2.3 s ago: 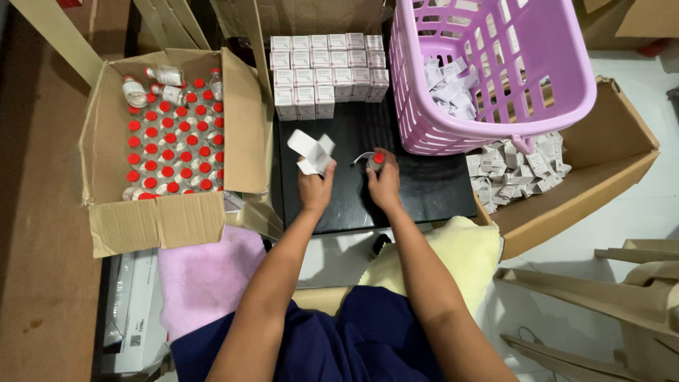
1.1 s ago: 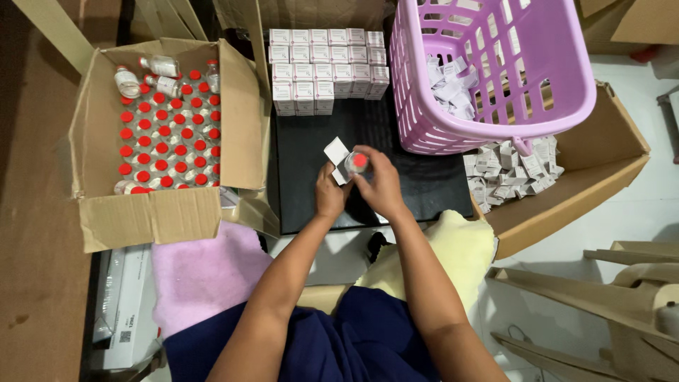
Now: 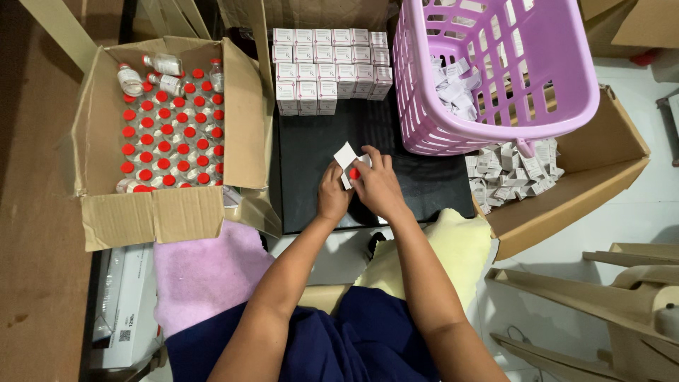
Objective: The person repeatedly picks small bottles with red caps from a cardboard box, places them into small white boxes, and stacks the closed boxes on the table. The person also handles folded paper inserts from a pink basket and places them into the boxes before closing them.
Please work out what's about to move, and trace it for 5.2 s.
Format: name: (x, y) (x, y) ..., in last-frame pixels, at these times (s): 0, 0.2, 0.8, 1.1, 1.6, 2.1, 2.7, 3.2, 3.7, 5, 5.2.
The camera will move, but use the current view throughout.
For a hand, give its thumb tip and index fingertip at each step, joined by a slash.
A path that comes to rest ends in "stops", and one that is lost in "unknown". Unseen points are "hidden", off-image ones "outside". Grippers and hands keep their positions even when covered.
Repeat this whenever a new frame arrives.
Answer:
small white carton: (350, 171) (352, 174) (352, 163) (349, 161) (361, 166) (359, 168) (359, 167) (353, 111) (347, 93) hidden hidden
left hand: (354, 182)/(346, 162) (355, 183)/(347, 164) (355, 178)/(338, 160) (352, 177)/(344, 160) (359, 181)/(355, 164) (360, 180)/(347, 164) (355, 187)/(353, 166) (322, 129)/(324, 93) (313, 123)/(321, 90) (478, 204)/(475, 199) (474, 205)/(471, 200)
right hand: (354, 183)/(354, 165) (353, 184)/(357, 167) (365, 163)/(368, 158) (359, 168)/(361, 164) (372, 156)/(372, 148) (367, 174)/(367, 169) (365, 178)/(364, 169) (360, 122)/(357, 111) (350, 107)/(348, 95) (477, 181)/(476, 177) (475, 179)/(479, 174)

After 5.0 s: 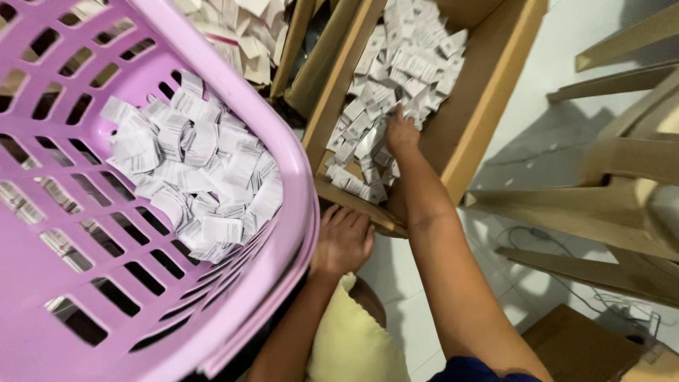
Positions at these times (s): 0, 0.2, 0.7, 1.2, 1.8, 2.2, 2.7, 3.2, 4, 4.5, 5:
small white carton: hidden hidden (345, 275) outside outside outside outside outside (161, 343) (151, 343) (151, 343)
left hand: (370, 228)/(366, 220) (368, 230)/(364, 222) (380, 279)/(330, 226) outside outside outside/(102, 378) outside/(134, 378) outside/(99, 378) (163, 375)/(123, 362) outside outside
right hand: (394, 130)/(393, 123) (390, 130)/(393, 118) (412, 234)/(414, 231) outside (137, 373)/(127, 345) (142, 380)/(132, 368) (142, 373)/(139, 368) outside (181, 308)/(181, 299) (176, 317)/(170, 297) (139, 332)/(131, 317)

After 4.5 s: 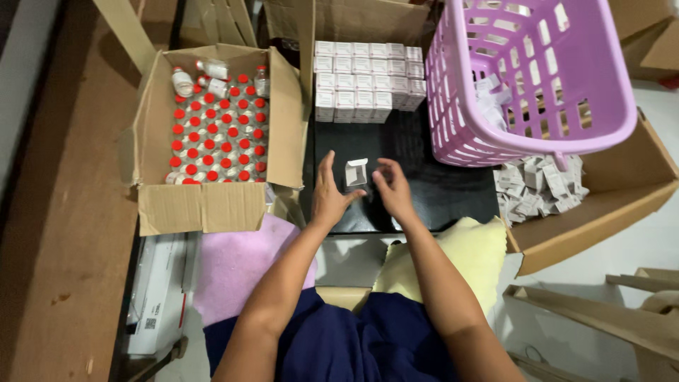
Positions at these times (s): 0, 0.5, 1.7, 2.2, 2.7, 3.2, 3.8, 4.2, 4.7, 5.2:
red-capped glass bottle: (181, 83) (177, 72) (411, 171) (413, 182) stops
folded paper insert: hidden hidden hidden hidden hidden hidden hidden hidden (532, 62) (444, 178)
left hand: (366, 189)/(330, 150) (198, 87)/(173, 75) (397, 189)/(404, 161) (496, 116)/(505, 89) (446, 136)/(443, 126) (428, 147)/(424, 144) (434, 152)/(432, 153) (438, 149)/(440, 153) (532, 78)/(538, 61) (423, 198)/(430, 189)
right hand: (374, 175)/(378, 162) (384, 159)/(385, 149) (394, 176)/(401, 158) (404, 193)/(415, 173) (427, 181)/(443, 160) (422, 183)/(432, 164) (425, 184)/(433, 168) (423, 180)/(428, 165) (429, 177)/(435, 167) (449, 168)/(443, 165)

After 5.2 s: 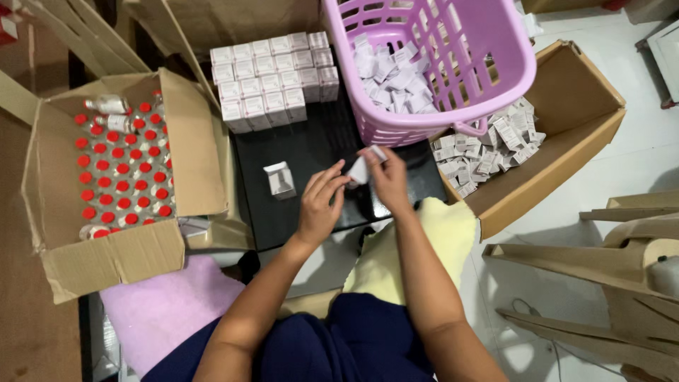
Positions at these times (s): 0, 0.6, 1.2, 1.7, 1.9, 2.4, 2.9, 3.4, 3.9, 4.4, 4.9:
small white carton: (280, 180) (280, 180) (280, 180) (280, 180) (280, 180) (280, 180) (280, 180) (280, 180) (300, 169) (294, 188) (303, 194)
red-capped glass bottle: (347, 179) (352, 177) (350, 177) (353, 176) (350, 173) (349, 170) (356, 168) (355, 169) (352, 160) (312, 172) (311, 186)
folded paper insert: (365, 166) (369, 171) (364, 179) (364, 177) (359, 179) (346, 179) (348, 175) (347, 173) (337, 165) (299, 181) hidden
left hand: (343, 192)/(346, 181) (357, 186)/(347, 166) (353, 187)/(347, 167) (355, 184)/(343, 167) (354, 182)/(341, 168) (349, 183)/(339, 166) (346, 183)/(339, 167) (302, 160)/(281, 148) (303, 188)/(300, 172) (302, 202)/(310, 194) (310, 202)/(303, 194)
right hand: (367, 154)/(362, 152) (373, 168)/(377, 164) (360, 167)/(359, 166) (363, 169)/(360, 166) (361, 174)/(360, 169) (348, 178)/(355, 161) (349, 177)/(363, 158) (349, 175)/(362, 158) (341, 169)/(351, 155) (309, 182)/(312, 155) (315, 199)/(302, 176)

